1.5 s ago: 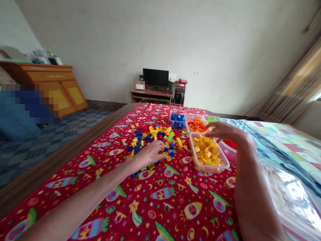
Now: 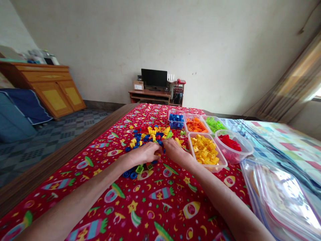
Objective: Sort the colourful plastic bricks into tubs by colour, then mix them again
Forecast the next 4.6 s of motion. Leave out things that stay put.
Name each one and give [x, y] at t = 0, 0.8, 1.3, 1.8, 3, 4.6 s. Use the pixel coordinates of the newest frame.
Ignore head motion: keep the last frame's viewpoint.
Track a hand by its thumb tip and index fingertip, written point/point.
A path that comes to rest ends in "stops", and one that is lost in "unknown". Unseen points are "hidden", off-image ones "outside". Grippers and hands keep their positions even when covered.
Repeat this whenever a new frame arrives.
left hand: [158, 157]/[161, 157] [156, 153]/[157, 156] [151, 143]/[153, 142] [154, 137]/[153, 140] [157, 133]/[162, 136] [149, 151]/[149, 151]
right hand: [165, 147]/[163, 149] [167, 149]/[164, 150] [167, 148]/[164, 147] [167, 147]/[165, 146] [163, 139]/[161, 138] [160, 148]/[159, 151]

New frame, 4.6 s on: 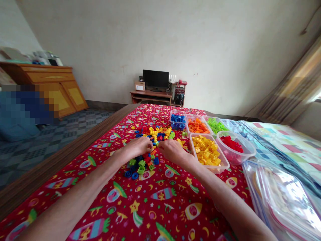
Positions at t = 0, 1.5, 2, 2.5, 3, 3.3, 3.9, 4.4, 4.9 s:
handful of small orange bricks: hidden hidden hidden hidden hidden [155, 154] [163, 145] [166, 142] [162, 143]
left hand: [151, 151]/[151, 152] [149, 152]/[151, 155] [148, 165]/[148, 162] [157, 141]/[150, 144] [153, 137]/[150, 140] [151, 136]/[145, 141] [150, 141]/[154, 139] [159, 133]/[155, 136] [163, 144]/[164, 142]
right hand: [162, 148]/[161, 151] [164, 150]/[162, 151] [163, 149]/[160, 147] [160, 147]/[159, 151] [149, 169]/[151, 167] [153, 158]/[152, 160] [163, 134]/[164, 138] [168, 134]/[165, 138] [164, 138]/[163, 138]

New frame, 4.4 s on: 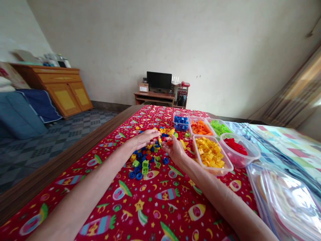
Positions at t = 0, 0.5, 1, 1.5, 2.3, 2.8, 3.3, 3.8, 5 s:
left hand: [163, 134]/[159, 137] [167, 144]/[168, 142] [163, 126]/[166, 131] [160, 125]/[164, 125] [157, 122]/[158, 126] [149, 131]/[152, 131] [151, 136]/[152, 134] [156, 140]/[157, 138] [148, 132]/[149, 137]
right hand: [172, 135]/[169, 138] [168, 139]/[167, 139] [171, 139]/[165, 140] [164, 138]/[166, 141] [193, 116]/[194, 121] [182, 121]/[181, 126] [161, 136]/[163, 135] unknown

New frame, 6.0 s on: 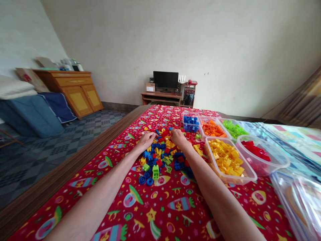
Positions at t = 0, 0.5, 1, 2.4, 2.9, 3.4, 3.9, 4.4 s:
handful of small orange bricks: hidden hidden hidden [182, 124] [180, 125] [172, 132] hidden hidden
left hand: [156, 134]/[158, 138] [164, 139]/[164, 138] [164, 142]/[166, 142] [175, 145]/[176, 148] [175, 148]/[174, 147] [165, 124]/[165, 126] [165, 126]/[166, 121] [156, 127]/[159, 129]
right hand: [172, 137]/[170, 134] [176, 127]/[177, 127] [178, 128]/[176, 127] [184, 115]/[184, 119] [180, 120]/[181, 119] [175, 125]/[172, 125] [164, 124]/[164, 128] [159, 152]/[159, 149]

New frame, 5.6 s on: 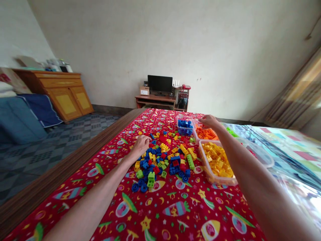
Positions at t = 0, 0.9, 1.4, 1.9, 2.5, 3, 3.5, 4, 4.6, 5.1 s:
left hand: [148, 140]/[152, 143] [141, 133]/[141, 131] [164, 134]/[167, 137] [173, 130]/[174, 129] [171, 126]/[172, 130] [182, 135]/[183, 141] [193, 143]/[195, 144] [195, 170]/[199, 167] [172, 150]/[175, 151] [166, 151]/[171, 151]
right hand: [200, 121]/[201, 123] [164, 152]/[164, 149] [168, 144]/[166, 144] [198, 120]/[193, 118] [206, 116]/[199, 115] [206, 116]/[200, 116] [204, 118]/[198, 119] [199, 120]/[193, 123] [188, 144]/[183, 146] [182, 154]/[177, 153]

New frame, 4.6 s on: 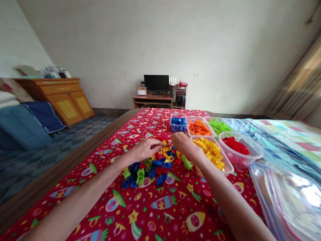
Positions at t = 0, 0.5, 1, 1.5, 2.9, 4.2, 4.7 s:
left hand: [161, 147]/[165, 148] [157, 148]/[163, 148] [155, 145]/[156, 150] [155, 157]/[159, 147] [158, 138]/[158, 138] [154, 149]/[145, 151] [161, 132]/[161, 139]
right hand: [177, 141]/[173, 143] [172, 151]/[168, 150] [174, 150]/[171, 149] [174, 147]/[171, 146] [171, 141]/[168, 143] [170, 146]/[169, 145] unknown

